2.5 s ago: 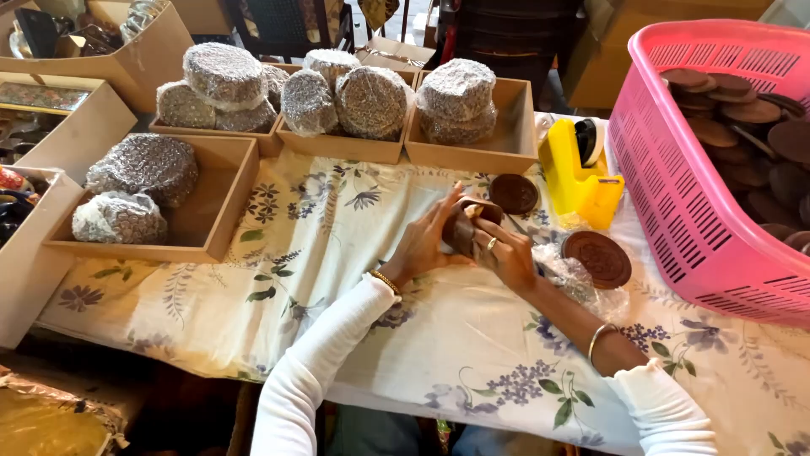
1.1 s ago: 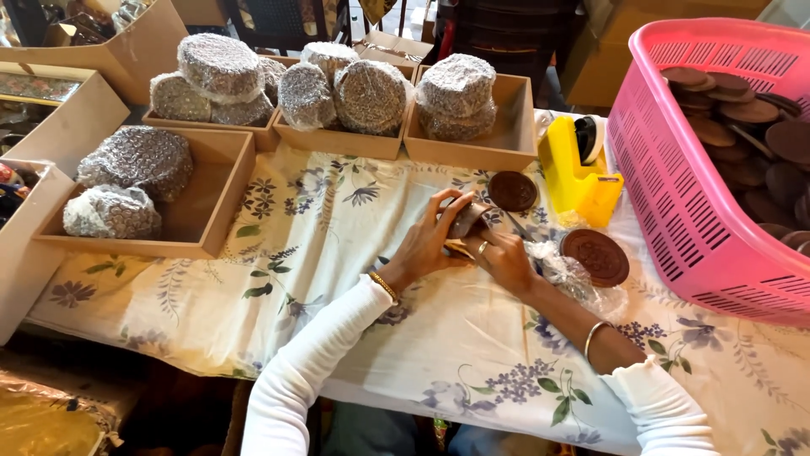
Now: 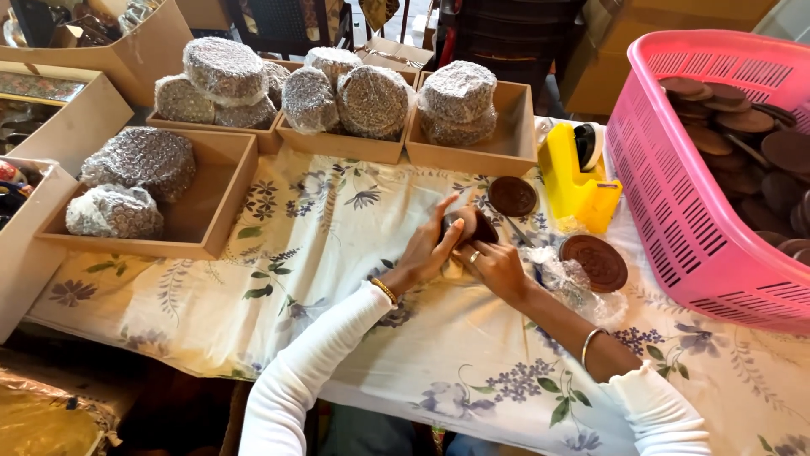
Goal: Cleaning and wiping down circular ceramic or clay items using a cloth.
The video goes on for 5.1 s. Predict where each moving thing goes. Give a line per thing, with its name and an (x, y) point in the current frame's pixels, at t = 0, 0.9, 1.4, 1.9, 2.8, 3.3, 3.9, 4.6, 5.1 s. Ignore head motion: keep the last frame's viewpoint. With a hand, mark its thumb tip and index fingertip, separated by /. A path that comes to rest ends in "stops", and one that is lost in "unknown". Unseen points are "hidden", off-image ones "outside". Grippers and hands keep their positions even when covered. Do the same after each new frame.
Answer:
brown clay cup: (468, 228) (466, 228) (465, 233) (464, 233) (465, 236) (458, 237) (470, 234) (456, 213) (463, 222)
small cream cloth: (456, 262) (465, 242) (453, 263) (452, 267) (473, 242) (462, 252) (459, 258) (447, 224) (450, 236)
left hand: (459, 224)/(455, 194) (457, 230)/(455, 201) (467, 222)/(467, 206) (464, 223)/(462, 218) (459, 226)/(462, 205) (453, 231)/(454, 215) (459, 243)/(470, 206) (465, 244)/(447, 187) (451, 255)/(459, 194)
right hand: (458, 256)/(460, 252) (465, 236)/(472, 220) (455, 260)/(465, 255) (459, 258)/(455, 252) (470, 236)/(474, 227) (457, 247)/(460, 233) (451, 254)/(460, 251) (461, 232)/(460, 229) (458, 234)/(462, 226)

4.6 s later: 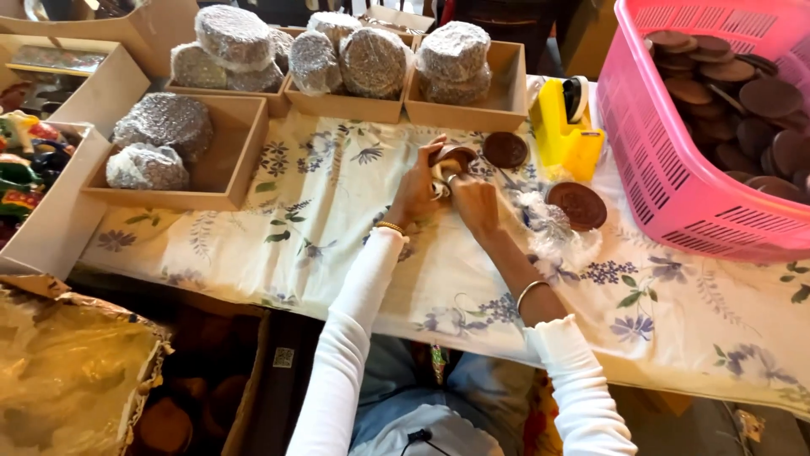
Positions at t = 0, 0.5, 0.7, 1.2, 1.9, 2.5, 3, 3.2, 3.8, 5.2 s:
brown clay cup: (449, 166) (456, 173) (457, 177) (459, 177) (467, 171) (455, 166) (453, 174) (455, 172) (448, 174) (458, 172)
small cream cloth: (442, 180) (444, 190) (450, 184) (453, 187) (463, 194) (445, 193) (457, 178) (450, 182) stops
left hand: (458, 194)/(440, 142) (446, 205)/(452, 147) (454, 201)/(452, 149) (459, 202)/(457, 150) (456, 184)/(470, 155) (437, 182)/(454, 145) (456, 194)/(452, 144) (444, 192)/(449, 144) (442, 202)/(451, 150) (453, 185)/(452, 145)
right hand: (455, 187)/(454, 184) (452, 188)/(455, 180) (460, 186)/(464, 179) (459, 185)/(463, 174) (470, 167)/(459, 171) (453, 181)/(450, 176) (456, 172)/(468, 161) (447, 182)/(454, 174) (444, 193)/(445, 184) (457, 176)/(459, 165)

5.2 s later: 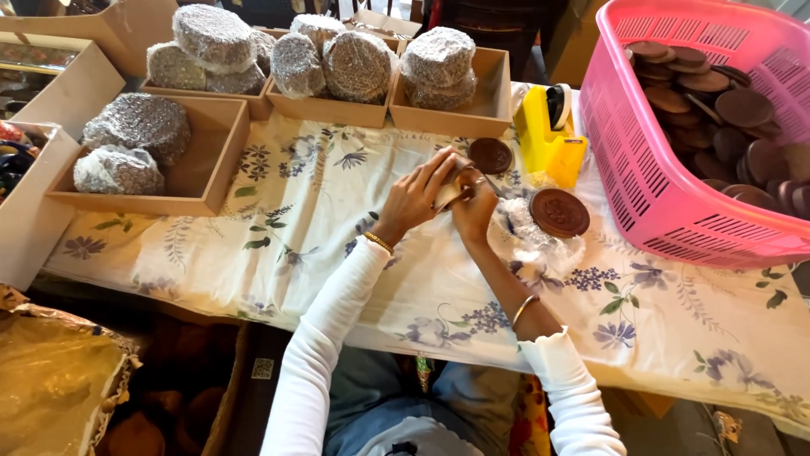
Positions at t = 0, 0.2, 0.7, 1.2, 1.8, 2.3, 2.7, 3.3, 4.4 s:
small cream cloth: (448, 193) (450, 189) (445, 195) (442, 199) (441, 198) (441, 192) (440, 196) (448, 201) (463, 185)
left hand: (451, 191)/(450, 151) (451, 197)/(451, 151) (453, 202)/(447, 153) (437, 193)/(449, 151) (437, 194)/(448, 153) (444, 207)/(447, 154) (445, 205)/(449, 153) (447, 190)/(457, 154) (447, 196)/(466, 155)
right hand: (455, 182)/(457, 172) (452, 180)/(457, 168) (446, 189)/(453, 179) (445, 185)/(457, 192) (439, 188)/(453, 171) (441, 193)/(448, 186) (439, 190)/(448, 182) (446, 193)/(452, 182) (460, 177)/(460, 181)

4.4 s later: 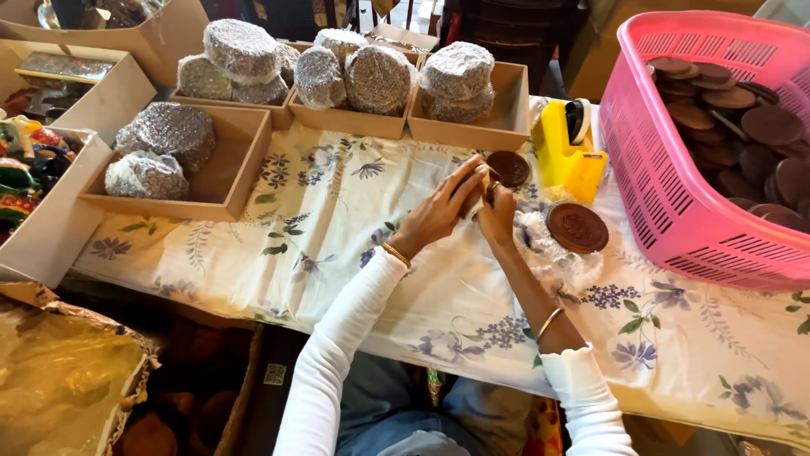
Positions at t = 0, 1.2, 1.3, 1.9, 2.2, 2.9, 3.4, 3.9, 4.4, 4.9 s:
brown clay cup: (471, 190) (474, 186) (475, 185) (470, 194) (474, 182) (471, 179) (458, 180) stops
small cream cloth: (478, 195) (466, 199) (473, 195) (454, 217) (468, 206) (462, 205) (456, 199) (455, 196) (459, 204) (466, 195)
left hand: (463, 206)/(484, 166) (466, 216)/(470, 161) (459, 211)/(472, 161) (445, 219)/(473, 172) (457, 199)/(474, 164) (453, 204)/(473, 160) (447, 207)/(460, 165) (453, 207)/(455, 155) (450, 204)/(465, 157) (457, 204)/(465, 154)
right hand: (475, 187)/(475, 191) (464, 186)/(460, 175) (472, 183)/(462, 184) (459, 216)/(456, 206) (463, 196)/(459, 195) (460, 198)/(457, 201) (449, 198)/(462, 193) (464, 199)/(458, 189) (452, 197)/(451, 183) (470, 192)/(467, 183)

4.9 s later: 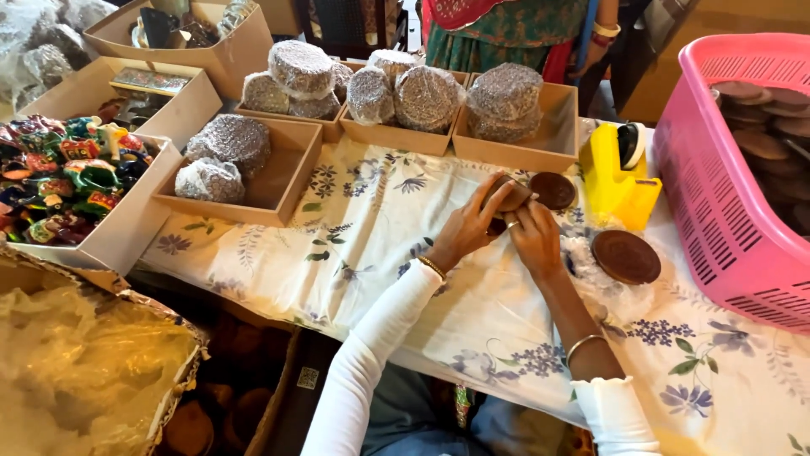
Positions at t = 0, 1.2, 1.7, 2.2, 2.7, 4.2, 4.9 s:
brown clay cup: (506, 201) (507, 200) (510, 204) (517, 211) (513, 209) (517, 200) (524, 206)
left hand: (499, 228)/(510, 180) (498, 224)/(512, 181) (489, 221)/(515, 185) (500, 234)/(526, 192) (497, 238)/(521, 192) (504, 238)/(517, 184) (499, 241)/(524, 186)
right hand: (513, 217)/(510, 208) (510, 222)/(504, 211) (495, 219)/(499, 209) (513, 219)/(516, 210) (510, 227)/(517, 215) (508, 221)/(507, 212) (521, 212)/(522, 208)

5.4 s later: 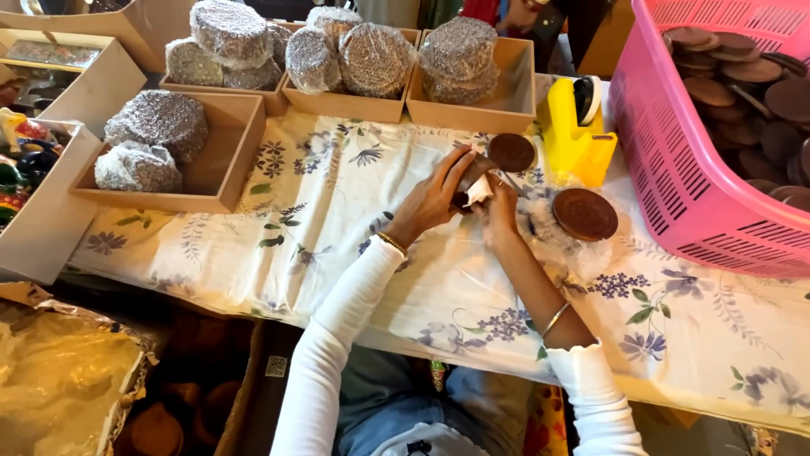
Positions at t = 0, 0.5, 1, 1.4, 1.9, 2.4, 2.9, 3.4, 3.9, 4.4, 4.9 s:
brown clay cup: (471, 180) (464, 174) (462, 175) (469, 182) (443, 163) (469, 181) (476, 194) (459, 182) (448, 193) (448, 195) (460, 181)
small cream cloth: (478, 190) (450, 205) (453, 201) (479, 182) (462, 175) (463, 177) (497, 166) (477, 149) (466, 173) (457, 192) (481, 190)
left hand: (461, 204)/(470, 151) (446, 182)/(456, 140) (444, 183)/(455, 143) (455, 204)/(471, 153) (444, 189)/(429, 134) (461, 204)/(452, 152) (466, 218)/(470, 183) (464, 205)/(439, 202) (458, 203)/(455, 194) (459, 203)/(449, 198) (468, 205)/(459, 195)
right hand: (491, 172)/(481, 171) (448, 190)/(456, 180) (452, 184)/(459, 177) (490, 169)/(478, 166) (469, 171)/(479, 156) (448, 187)/(467, 164) (503, 162)/(492, 168) (491, 173)/(488, 140) (439, 187)/(433, 180) (435, 164)/(436, 159) (475, 151)/(459, 161)

